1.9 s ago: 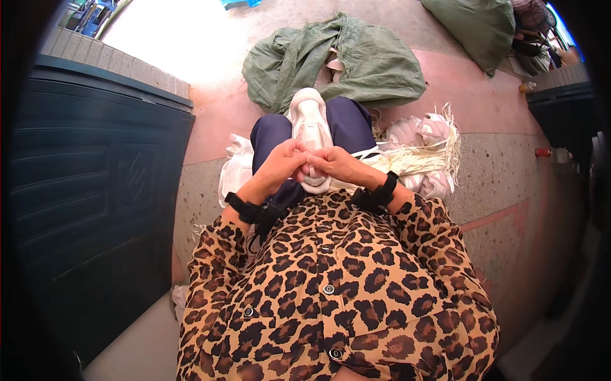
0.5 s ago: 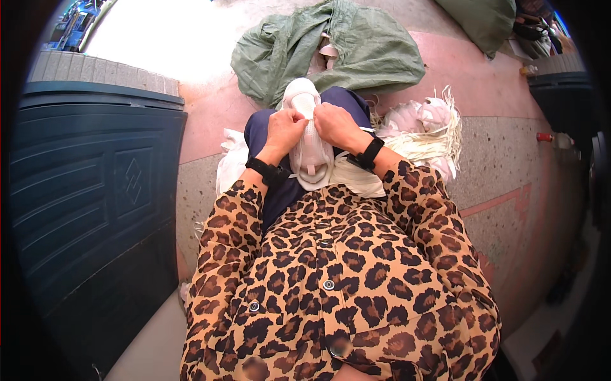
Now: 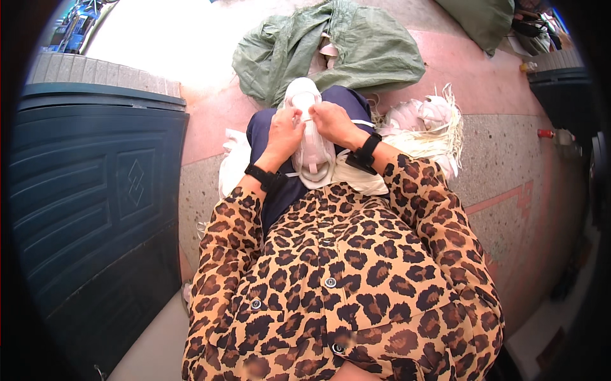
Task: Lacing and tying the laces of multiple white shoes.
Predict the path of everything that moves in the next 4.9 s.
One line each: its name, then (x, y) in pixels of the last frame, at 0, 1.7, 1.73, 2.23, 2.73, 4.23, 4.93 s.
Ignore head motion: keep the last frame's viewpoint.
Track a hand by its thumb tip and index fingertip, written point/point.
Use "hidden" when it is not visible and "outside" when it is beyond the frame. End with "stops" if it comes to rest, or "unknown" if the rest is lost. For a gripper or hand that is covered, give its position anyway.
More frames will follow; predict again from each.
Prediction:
white flat shoelace: (307, 115) (309, 118) (309, 119) (305, 117) (306, 117) (321, 109) (323, 122)
left hand: (304, 121)/(299, 113) (292, 133)/(293, 132) (293, 132)/(293, 130) (288, 119)/(285, 120) (296, 120)/(289, 121) (297, 125)/(297, 121) (319, 134)/(320, 127)
right hand: (315, 117)/(311, 116) (326, 127)/(327, 127) (327, 124)/(328, 124) (325, 117)/(325, 117) (320, 117)/(326, 114) (295, 152)/(291, 147) (333, 132)/(337, 134)

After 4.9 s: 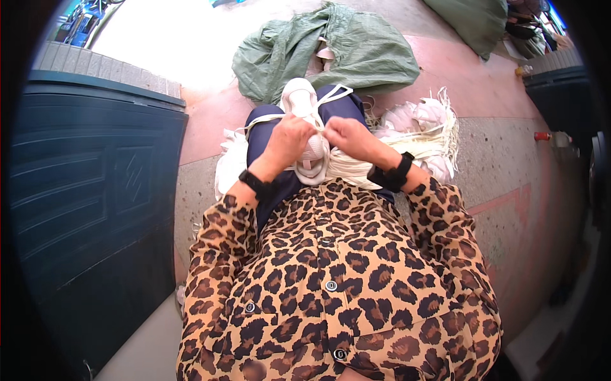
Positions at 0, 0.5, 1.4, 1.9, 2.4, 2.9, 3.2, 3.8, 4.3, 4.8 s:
white flat shoelace: (318, 122) (310, 108) (340, 81) (353, 79) (360, 92) (303, 123) (315, 124) stops
left hand: (314, 133)/(315, 127) (305, 112)/(306, 110) (290, 100)/(291, 96) (312, 114)/(312, 108) (314, 111)/(317, 103) (291, 121)/(288, 123) (296, 126)/(292, 126) (291, 118)/(290, 121) (298, 124)/(294, 125) (295, 114)/(295, 123)
right hand: (328, 131)/(332, 133) (313, 104)/(303, 103) outside outside outside (311, 137)/(313, 136) (321, 141)/(322, 140) (308, 159)/(309, 158) (311, 160)/(312, 161) (313, 165)/(316, 166)

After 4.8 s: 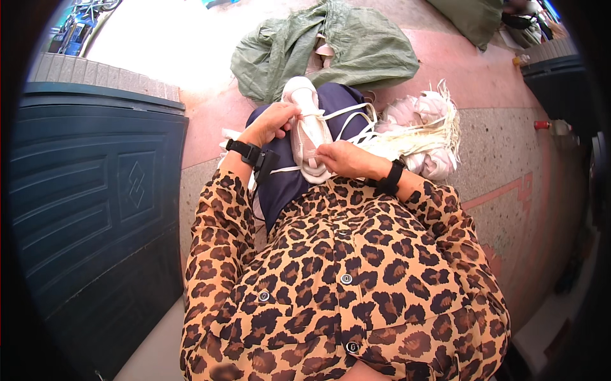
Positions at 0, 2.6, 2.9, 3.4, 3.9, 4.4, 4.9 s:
white flat shoelace: (321, 117) (346, 15) outside (307, 117) stops
left hand: (300, 109)/(301, 118) (299, 128)/(301, 118) (330, 46)/(338, 65) (110, 200)/(115, 196) (284, 142)/(288, 137) (293, 133)/(292, 132) (292, 126)/(289, 132)

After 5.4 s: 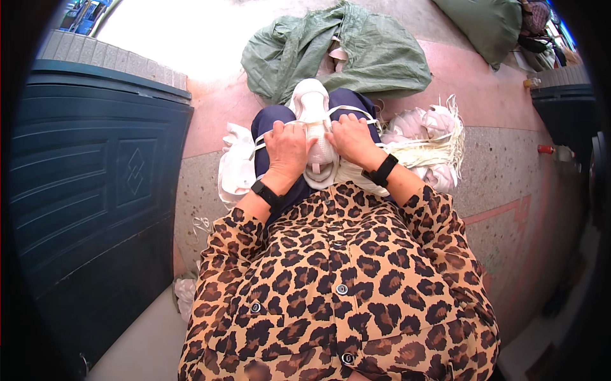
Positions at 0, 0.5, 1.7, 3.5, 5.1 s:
white flat shoelace: (315, 122) (318, 124) (370, 114) (331, 123) (315, 126)
left hand: (309, 138)/(302, 131) (305, 128)/(301, 122) (304, 112)/(304, 104) (201, 88)/(204, 92) (298, 133)/(295, 135)
right hand: (331, 136)/(337, 131) (336, 134)/(335, 132) (523, 75)/(519, 84) (564, 68)/(552, 45) (333, 131)/(339, 128)

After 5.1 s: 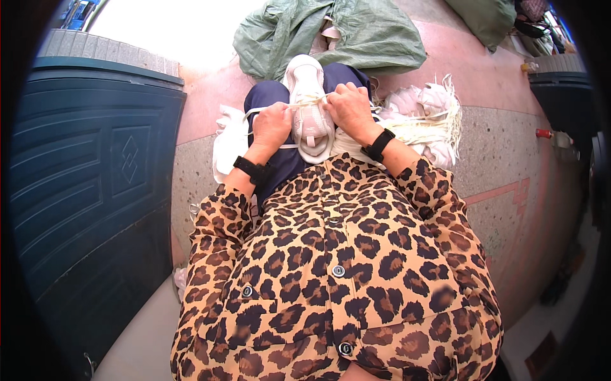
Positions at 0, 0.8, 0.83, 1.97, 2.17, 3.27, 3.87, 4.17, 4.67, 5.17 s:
white flat shoelace: (307, 102) (309, 103) (310, 103) (358, 87) (376, 88) (327, 90) (380, 105) (357, 96) (292, 113) (311, 102)
left hand: (290, 109)/(287, 112) (292, 117)/(289, 112) (291, 117)/(288, 111) (328, 95)/(328, 91) (306, 94)/(307, 86) (287, 97)/(288, 84) (307, 107)/(308, 107) (292, 101)/(293, 107) (174, 87)/(181, 87) (304, 116)/(299, 120)
right hand: (327, 106)/(333, 103) (332, 112)/(331, 108) (332, 111)/(330, 108) (419, 45)/(415, 33) unknown

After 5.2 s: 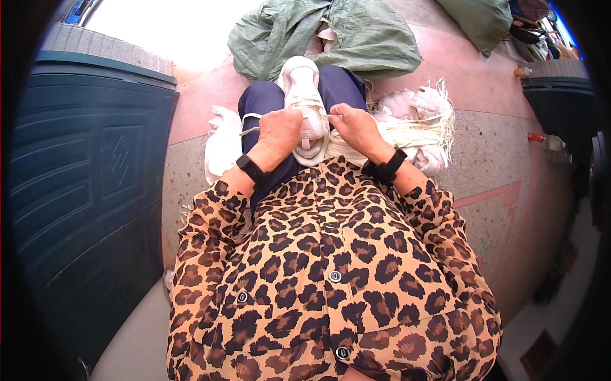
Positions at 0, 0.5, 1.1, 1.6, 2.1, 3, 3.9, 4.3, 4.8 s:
white flat shoelace: (306, 105) (305, 104) (308, 102) (289, 89) (285, 94) (293, 103) (305, 110) stops
left hand: (299, 119)/(294, 122) (287, 119)/(286, 120) (305, 107)/(299, 102) outside (232, 56)/(226, 43) (269, 102)/(271, 102) (276, 127)/(278, 127) (279, 120)/(276, 122) (286, 119)/(282, 119)
right hand: (329, 121)/(334, 117) (319, 115)/(313, 103) (313, 96)/(313, 88) (317, 115)/(315, 115) (313, 114)/(312, 115) (304, 111)/(298, 93) (359, 109)/(354, 102) (333, 117)/(332, 117) (326, 119)/(326, 119)

